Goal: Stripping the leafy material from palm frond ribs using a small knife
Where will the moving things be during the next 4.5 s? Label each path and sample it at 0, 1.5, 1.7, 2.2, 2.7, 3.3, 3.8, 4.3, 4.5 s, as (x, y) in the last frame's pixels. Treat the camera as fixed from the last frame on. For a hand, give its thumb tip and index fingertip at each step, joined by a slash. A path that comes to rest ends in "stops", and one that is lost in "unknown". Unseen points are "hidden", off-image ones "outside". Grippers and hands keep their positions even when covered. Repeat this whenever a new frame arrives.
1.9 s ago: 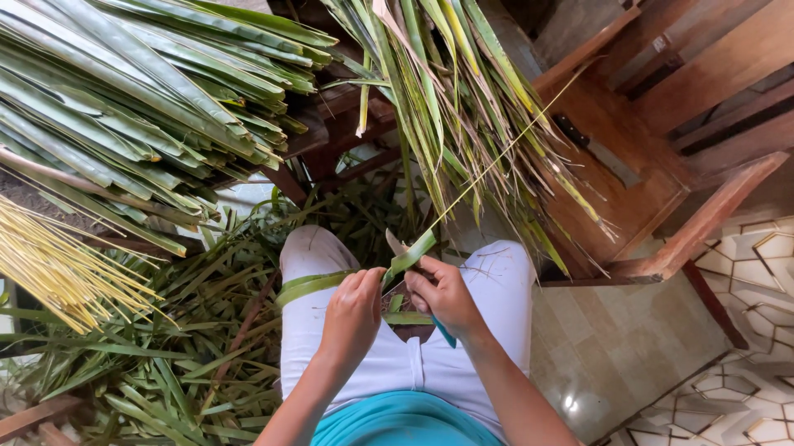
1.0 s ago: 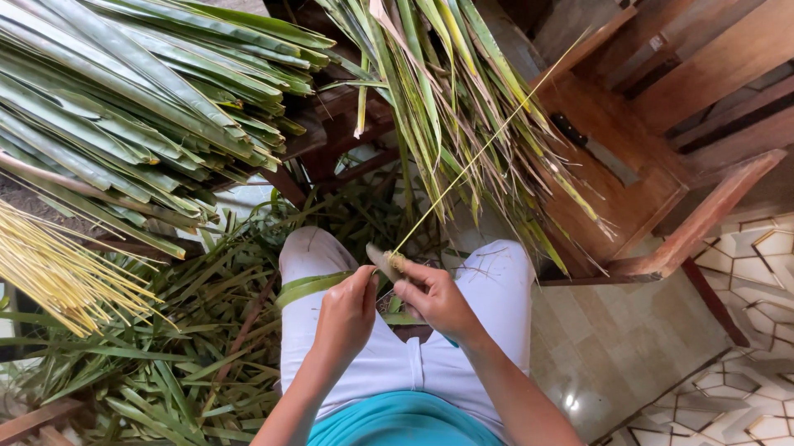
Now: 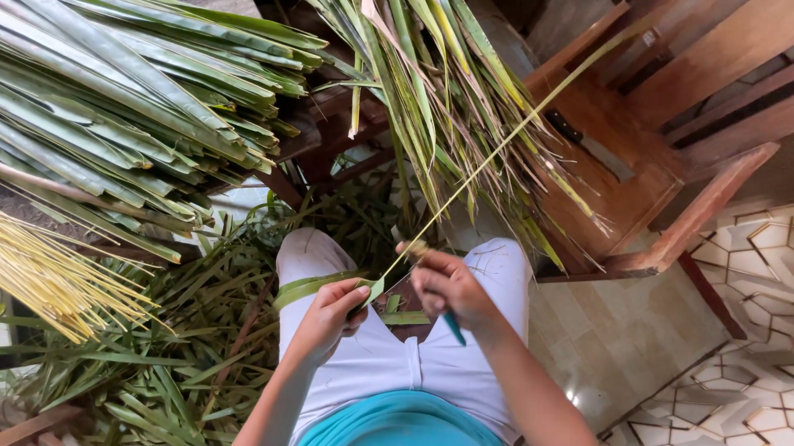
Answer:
small knife with teal handle: (428, 285) (414, 312) (418, 307) (440, 302) (429, 295) (442, 287) (436, 287) (438, 265) (419, 290)
thin yellow-green palm rib: (499, 149) (225, 331) (281, 351) (360, 334) (401, 271) (399, 302) (377, 312) (374, 296) (378, 280)
left hand: (367, 288)/(373, 296) (384, 265)/(381, 258) (397, 278)/(394, 266) (444, 375)/(460, 372) (405, 279)/(409, 269) (397, 314)/(406, 310) (373, 326)/(387, 324) (368, 316)/(379, 310) (376, 293)/(387, 293)
right hand: (420, 271)/(408, 247) (408, 295)/(400, 279) (413, 289)/(405, 272) (433, 277)/(420, 248) (422, 285)/(416, 252) (428, 280)/(433, 231) (420, 283)/(421, 234) (428, 251)/(431, 216) (406, 280)/(409, 239)

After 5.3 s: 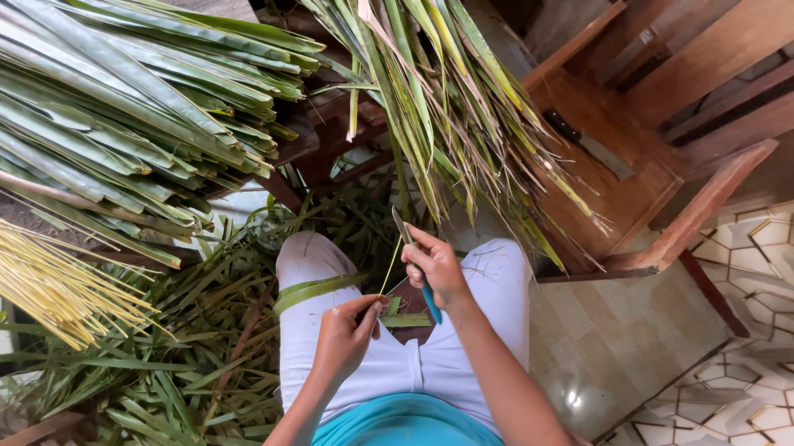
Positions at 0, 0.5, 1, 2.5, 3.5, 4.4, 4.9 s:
small knife with teal handle: (417, 265) (406, 304) (427, 268) (455, 285) (409, 302) (412, 304) (407, 315)
thin yellow-green palm rib: (383, 286) (386, 265) (385, 283) (218, 321) outside hidden hidden
long green palm leaflet: hidden hidden hidden hidden (48, 219) (20, 203) (109, 241)
left hand: (379, 309)/(389, 306) (378, 289)/(380, 278) (374, 307)/(381, 294) (367, 305)/(374, 304) (92, 281)/(101, 269) (117, 252)/(124, 235) (203, 279)/(205, 266)
right hand: (410, 246)/(405, 222) (396, 291)/(387, 257) (420, 246)/(414, 222) (449, 261)/(441, 236) (397, 285)/(385, 264) (400, 286)/(388, 262) (395, 300)/(383, 273)

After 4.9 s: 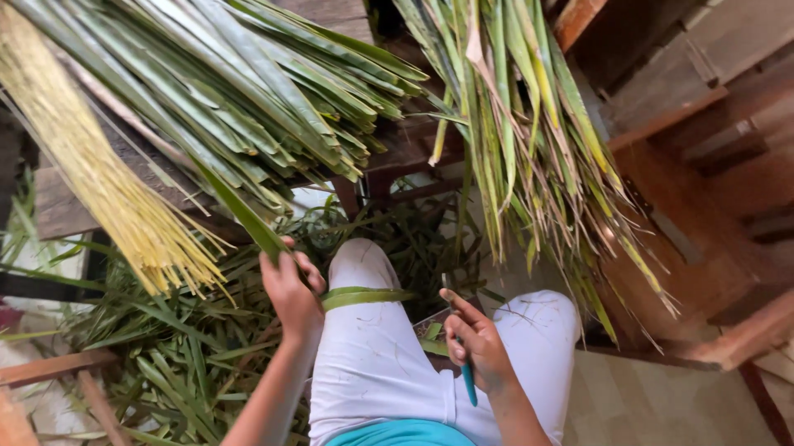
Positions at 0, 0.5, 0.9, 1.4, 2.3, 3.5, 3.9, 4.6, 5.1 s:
small knife with teal handle: (459, 339) (441, 342) (459, 345) (472, 329) (495, 334) (483, 336) (505, 326) (481, 337) (495, 329)
long green palm leaflet: (223, 195) (588, 186) (616, 211) (593, 196) (541, 225) (535, 243) (505, 282) (468, 302) (461, 313)
left hand: (287, 250)/(291, 239) (428, 333)/(437, 328) (454, 327)/(465, 336) (462, 324)/(469, 325) (422, 358)/(439, 344) (449, 340)/(450, 321) (424, 345)/(422, 332) (450, 332)/(458, 318) (445, 342)/(450, 318)
right hand: (452, 321)/(444, 292) (434, 358)/(438, 300) (459, 356)/(456, 309) (466, 338)/(466, 304) (488, 317)/(483, 288) (480, 317)/(484, 285) (500, 309)/(507, 276) (479, 317)/(484, 284) (491, 312)/(500, 279)

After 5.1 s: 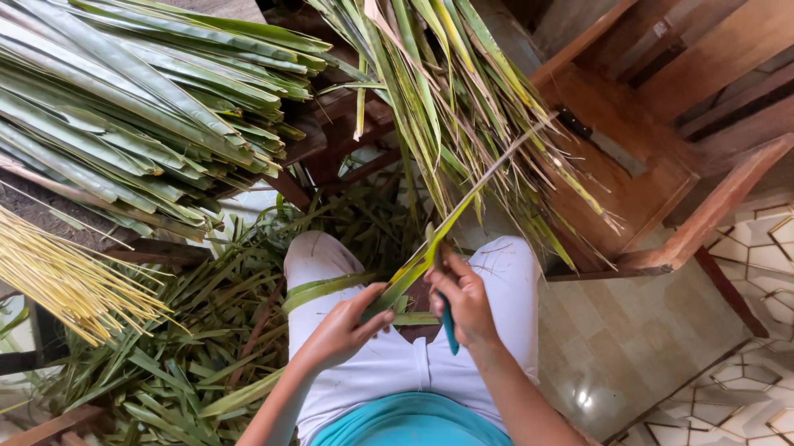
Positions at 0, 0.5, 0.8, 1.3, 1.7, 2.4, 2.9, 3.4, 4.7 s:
small knife with teal handle: (442, 290) (445, 287) (489, 262) (450, 282) (436, 291) (442, 294) (421, 312) (422, 306) (457, 278)
long green palm leaflet: (399, 285) (383, 298) (346, 310) (343, 244) (326, 209) (395, 273) (391, 264) (393, 273) (386, 294)
left hand: (391, 317)/(394, 292) (370, 322)/(378, 318) (338, 329)/(338, 336) (340, 251)/(341, 260) (324, 221)/(337, 224) (397, 287)/(390, 304) (385, 272)/(390, 270) (391, 276)/(396, 279) (374, 309)/(383, 292)
right hand: (433, 275)/(437, 240) (441, 269)/(445, 239) (484, 245)/(490, 215) (442, 266)/(446, 234) (427, 276)/(428, 244) (436, 277)/(430, 240) (409, 300)/(406, 250) (414, 288)/(409, 254) (452, 262)/(447, 227)

